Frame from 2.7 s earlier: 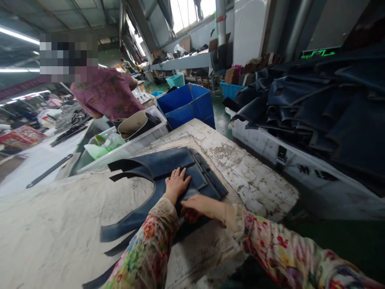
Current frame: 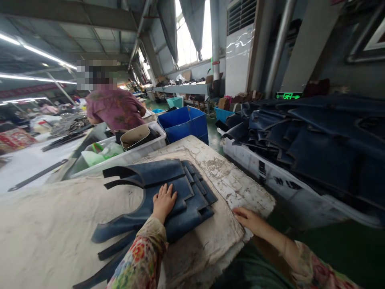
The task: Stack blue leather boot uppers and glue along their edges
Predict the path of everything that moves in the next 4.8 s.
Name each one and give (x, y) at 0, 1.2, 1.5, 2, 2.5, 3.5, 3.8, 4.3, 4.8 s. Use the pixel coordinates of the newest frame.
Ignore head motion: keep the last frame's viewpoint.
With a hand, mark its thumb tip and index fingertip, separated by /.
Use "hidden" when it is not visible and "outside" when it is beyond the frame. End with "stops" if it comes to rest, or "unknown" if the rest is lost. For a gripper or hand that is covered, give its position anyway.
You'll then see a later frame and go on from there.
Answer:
left hand: (175, 193)/(171, 185) (169, 202)/(166, 193) (171, 203)/(166, 194) (168, 227)/(165, 215) outside unknown
right hand: (235, 217)/(231, 213) (327, 153)/(320, 146) (238, 198)/(232, 188) (183, 208)/(180, 199) (184, 208)/(181, 198) (185, 209)/(182, 199) (185, 208)/(182, 200) (182, 209)/(180, 199) (203, 187)/(200, 179)

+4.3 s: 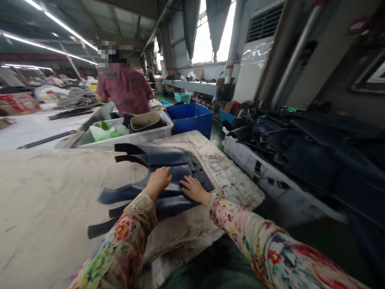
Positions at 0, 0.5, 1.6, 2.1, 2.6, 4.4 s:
blue leather boot upper: hidden hidden hidden (184, 78) (170, 167) (156, 178)
left hand: (171, 176)/(171, 168) (162, 183)/(164, 174) (169, 179)/(166, 171) (158, 133)/(164, 132) (153, 124)/(149, 123) (186, 175)/(185, 167)
right hand: (183, 190)/(181, 182) (206, 172)/(203, 165) unknown

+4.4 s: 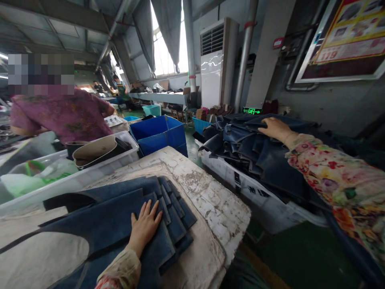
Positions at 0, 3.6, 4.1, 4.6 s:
blue leather boot upper: (277, 135) (242, 267) (170, 199) (114, 212)
left hand: (159, 214)/(157, 202) outside (89, 185)/(102, 174) unknown
right hand: (257, 131)/(259, 126) (268, 225)/(265, 225) (222, 181)/(218, 175) (125, 247)/(124, 248)

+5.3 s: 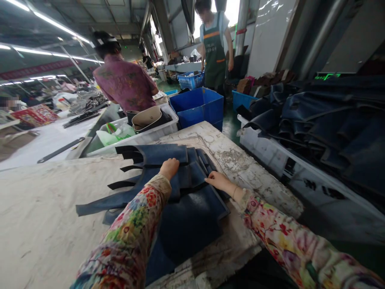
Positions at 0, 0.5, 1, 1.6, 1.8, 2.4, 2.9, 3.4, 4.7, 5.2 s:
blue leather boot upper: (188, 215) (186, 215) (188, 218) (185, 216) (180, 220) (179, 223) (179, 224) (182, 224) (173, 228) (173, 228)
blue leather boot upper: (159, 165) (160, 162) (161, 163) (161, 163) (164, 164) (163, 174) (163, 174) (163, 174) (168, 170) (167, 171)
left hand: (175, 165)/(176, 166) (175, 164)/(176, 165) (179, 167)/(180, 169) (177, 163)/(177, 165) (176, 168)/(174, 169) (106, 214)/(106, 220) (140, 219)/(135, 230) (160, 220)/(156, 224) (129, 163)/(129, 163) (143, 156)/(146, 153)
right hand: (204, 180)/(208, 181) (201, 180)/(203, 186) (200, 182)/(200, 188) (201, 181)/(201, 188) (200, 183)/(201, 189) (201, 183)/(201, 189) (201, 183)/(203, 189) (201, 183)/(204, 189) (197, 188)/(197, 180) (197, 188)/(196, 180)

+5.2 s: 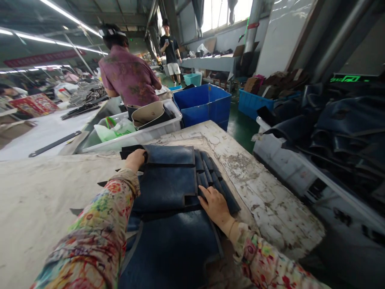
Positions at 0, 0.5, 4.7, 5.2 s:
blue leather boot upper: (167, 173) (167, 172) (162, 162) (162, 162)
left hand: (142, 156)/(146, 153) (134, 160)/(138, 159) (171, 190)/(167, 179) unknown

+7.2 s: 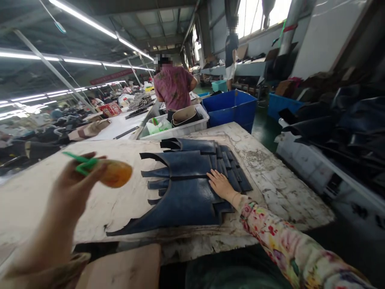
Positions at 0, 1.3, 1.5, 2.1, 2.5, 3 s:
amber glue bottle with green nozzle: hidden (208, 161) (221, 157) (222, 168) (238, 157) (249, 144)
right hand: (210, 181)/(207, 174) (209, 166)/(215, 157) (226, 156)/(223, 155) (227, 160)/(222, 164) (241, 149)/(239, 153) (245, 141)/(252, 137)

